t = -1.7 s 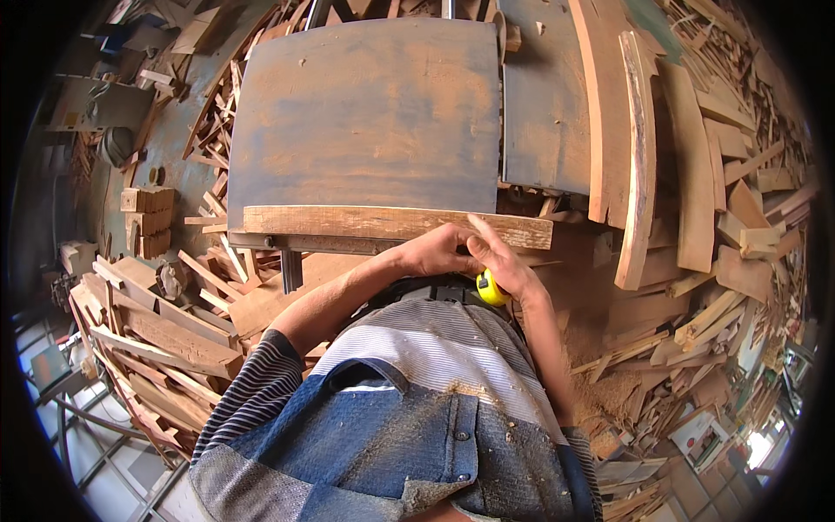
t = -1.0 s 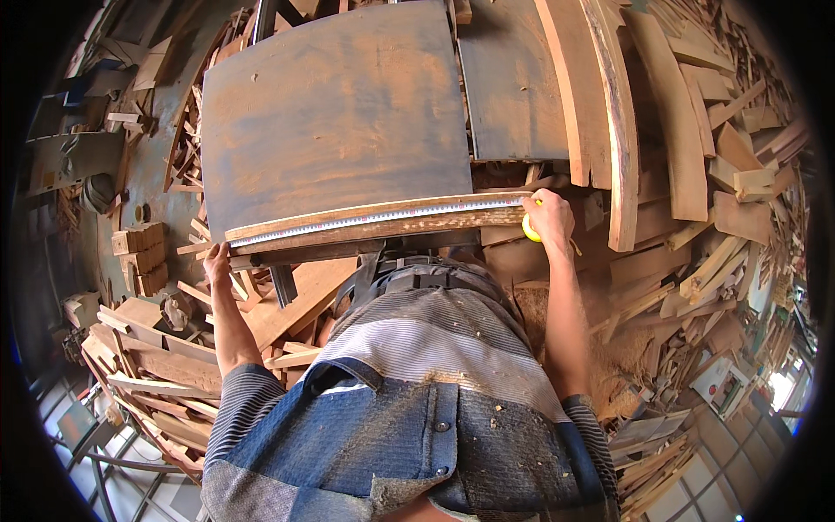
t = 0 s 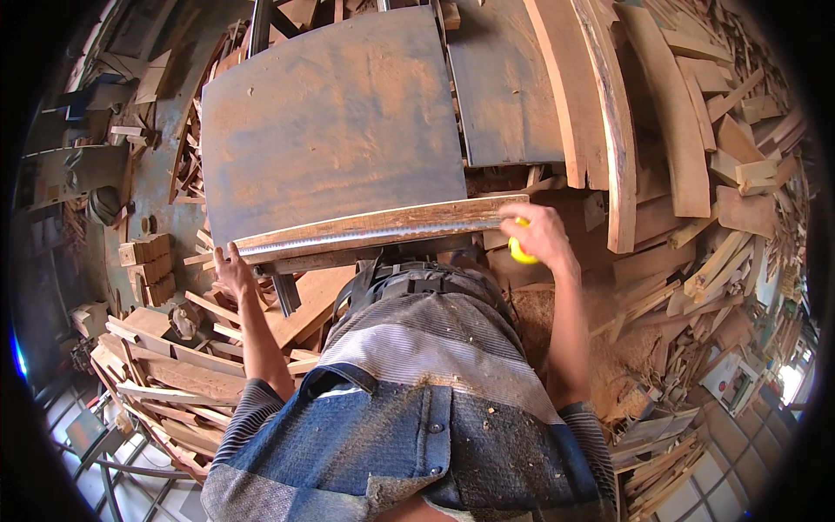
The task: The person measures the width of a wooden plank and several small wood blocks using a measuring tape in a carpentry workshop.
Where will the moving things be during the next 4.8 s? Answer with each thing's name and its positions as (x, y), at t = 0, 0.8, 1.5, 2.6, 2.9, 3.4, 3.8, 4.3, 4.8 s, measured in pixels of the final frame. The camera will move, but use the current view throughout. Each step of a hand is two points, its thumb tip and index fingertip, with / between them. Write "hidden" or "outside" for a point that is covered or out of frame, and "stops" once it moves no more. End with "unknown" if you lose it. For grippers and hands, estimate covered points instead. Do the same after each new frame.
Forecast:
yellow tape measure: (522, 248) (535, 319) hidden hidden hidden hidden hidden hidden hidden
rough-edged wooden plank: (378, 224) (378, 226) (359, 124) (334, 51) (329, 91) (337, 158) (325, 170) hidden hidden
gray metal sliding saw table: (334, 128) (329, 125) (322, 58) (317, 11) (316, 35) (324, 94) stops
left hand: (230, 242)/(219, 247) (391, 247)/(374, 210) (375, 137)/(357, 103) (370, 54)/(354, 27) (369, 97)/(352, 58) (354, 173)/(334, 142) (351, 184)/(329, 158) (155, 260)/(145, 267) (374, 206)/(365, 185)
right hand: (506, 223)/(503, 211) (515, 297)/(512, 302) (516, 294)/(522, 304) (524, 309)/(525, 317) (521, 312)/(522, 317) (528, 274)/(532, 278) (534, 243)/(539, 247) (520, 261)/(522, 265) (507, 287)/(505, 294)

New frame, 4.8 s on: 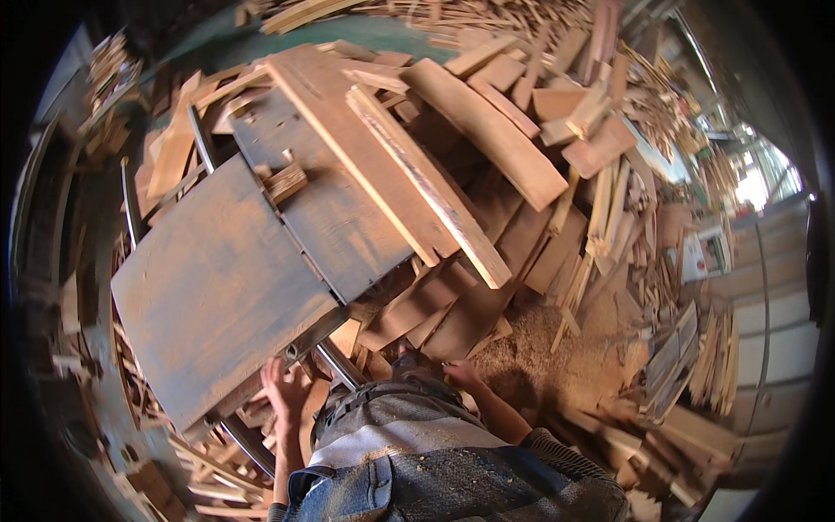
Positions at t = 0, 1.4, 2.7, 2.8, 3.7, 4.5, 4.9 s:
yellow tape measure: hidden hidden (470, 427) (472, 444) hidden (454, 414) (469, 420)
left hand: (298, 371)/(282, 359) (354, 368)/(345, 363) (355, 379)/(354, 366) (355, 380)/(353, 368) (356, 385)/(349, 370) (354, 393)/(355, 369) (362, 386)/(357, 369)
right hand: (444, 368)/(448, 374) (450, 392)/(451, 394) (477, 410)/(473, 413) (478, 428)/(473, 432) (450, 433)/(447, 435) (453, 397)/(452, 399) (464, 427)/(463, 425)

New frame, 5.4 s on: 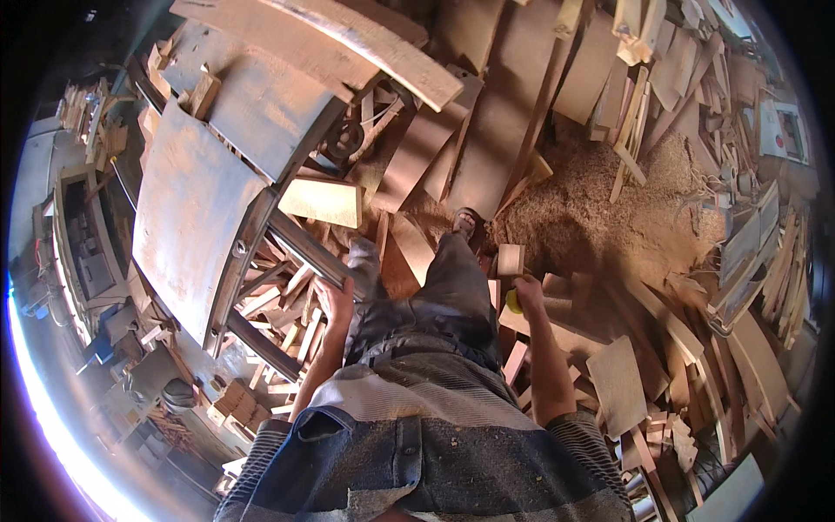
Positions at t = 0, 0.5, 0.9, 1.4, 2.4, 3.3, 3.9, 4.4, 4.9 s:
yellow tape measure: (514, 301) (540, 314) (546, 314) (553, 314) hidden hidden (573, 304) hidden hidden
left hand: (350, 279)/(319, 274) (354, 279)/(327, 280) (356, 273)/(350, 282) (355, 279)/(357, 279) (397, 173)/(373, 147) (426, 70)/(402, 40) (412, 70)/(387, 30) (405, 66)/(397, 35) (402, 62)/(387, 27)
right hand: (514, 282)/(511, 281) (535, 291)/(532, 294) (557, 296)/(554, 295) (552, 296)/(550, 296) (533, 247)/(534, 251) (538, 289)/(537, 289) (572, 265)/(572, 269) (545, 290)/(546, 290) (546, 289)/(546, 293)

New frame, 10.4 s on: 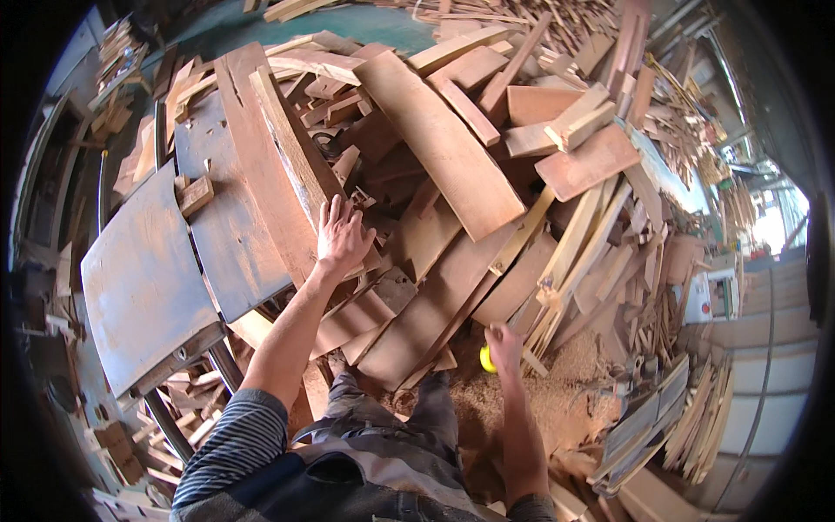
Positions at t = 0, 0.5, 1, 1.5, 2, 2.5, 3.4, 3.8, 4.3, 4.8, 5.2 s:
yellow tape measure: (489, 358) (498, 178) (517, 174) (509, 381) (460, 432) (365, 407) (358, 387) (356, 381) (331, 378) (339, 383) (373, 363)
short reddish wooden plank: (468, 111) (468, 111) (484, 126) (480, 306) (379, 393) (248, 359) (245, 356) (223, 377) (228, 391) (227, 393) (246, 381)
gray metal sliding saw table: (146, 277) (146, 277) (146, 277) (146, 277) (146, 277) (146, 300) (154, 333) (155, 342) (161, 359) (163, 368) (163, 368)
left hand: (371, 232)/(355, 214) (364, 240)/(355, 223) (363, 236)/(357, 224) (371, 235)/(362, 225) (220, 346)/(212, 341) (218, 339)/(210, 338) (226, 379)/(225, 352) (250, 378)/(229, 357) (257, 392)/(239, 376) (253, 396)/(241, 380) (267, 388)/(259, 372)
right hand: (485, 331)/(491, 328) (485, 156)/(505, 150) (502, 152)/(510, 162) (513, 354)/(504, 354) (453, 408)/(452, 420) (337, 382)/(344, 378) (409, 396)/(415, 383) (329, 360)/(339, 347) (302, 357)/(312, 350) (312, 361)/(322, 354) (346, 340)/(354, 336)

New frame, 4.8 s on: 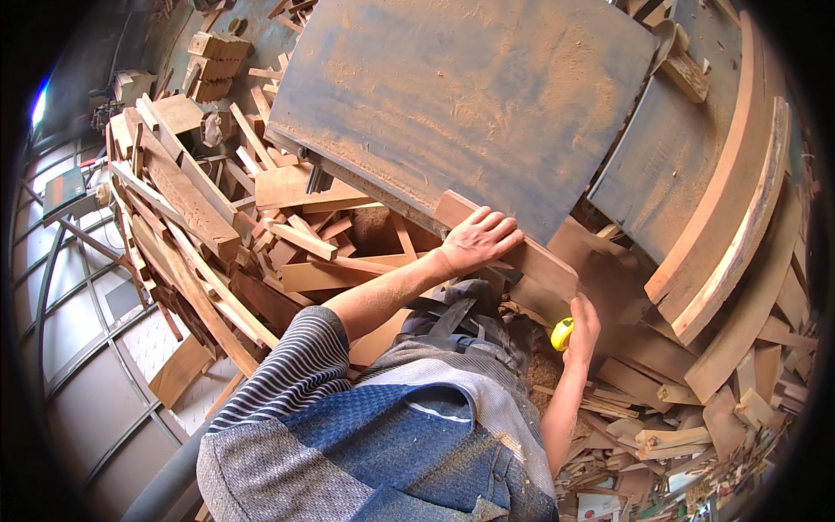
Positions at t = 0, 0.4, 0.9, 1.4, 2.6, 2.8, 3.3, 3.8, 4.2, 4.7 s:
yellow tape measure: (564, 334) (594, 358) (571, 341) (561, 334) (511, 380) (514, 376) (509, 380) (497, 376) (510, 351) (514, 377)
short reddish wooden plank: (508, 245) (546, 273) (513, 254) (514, 249) (621, 59) (624, 51) (628, 36) (603, 23) (576, 78) (563, 108)
gray metal sliding saw table: (459, 111) (459, 111) (459, 111) (473, 100) outside outside outside outside outside (535, 0)
left hand: (503, 252)/(518, 233) (532, 276)/(548, 261) (500, 259)/(519, 237) (496, 254)/(505, 230) (607, 69)/(610, 33) (612, 60)/(613, 25) (616, 45)/(618, 13) (605, 46)/(608, 14) (570, 98)/(578, 52) (538, 126)/(548, 89)
right hand: (577, 300)/(578, 293) (607, 325)/(606, 318) (583, 308)/(582, 301) (575, 303)/(575, 295) (529, 363)/(530, 364) (535, 357)/(537, 357) (525, 364)/(528, 365) (517, 360)/(518, 362) (530, 337)/(528, 340) (534, 369)/(533, 371)

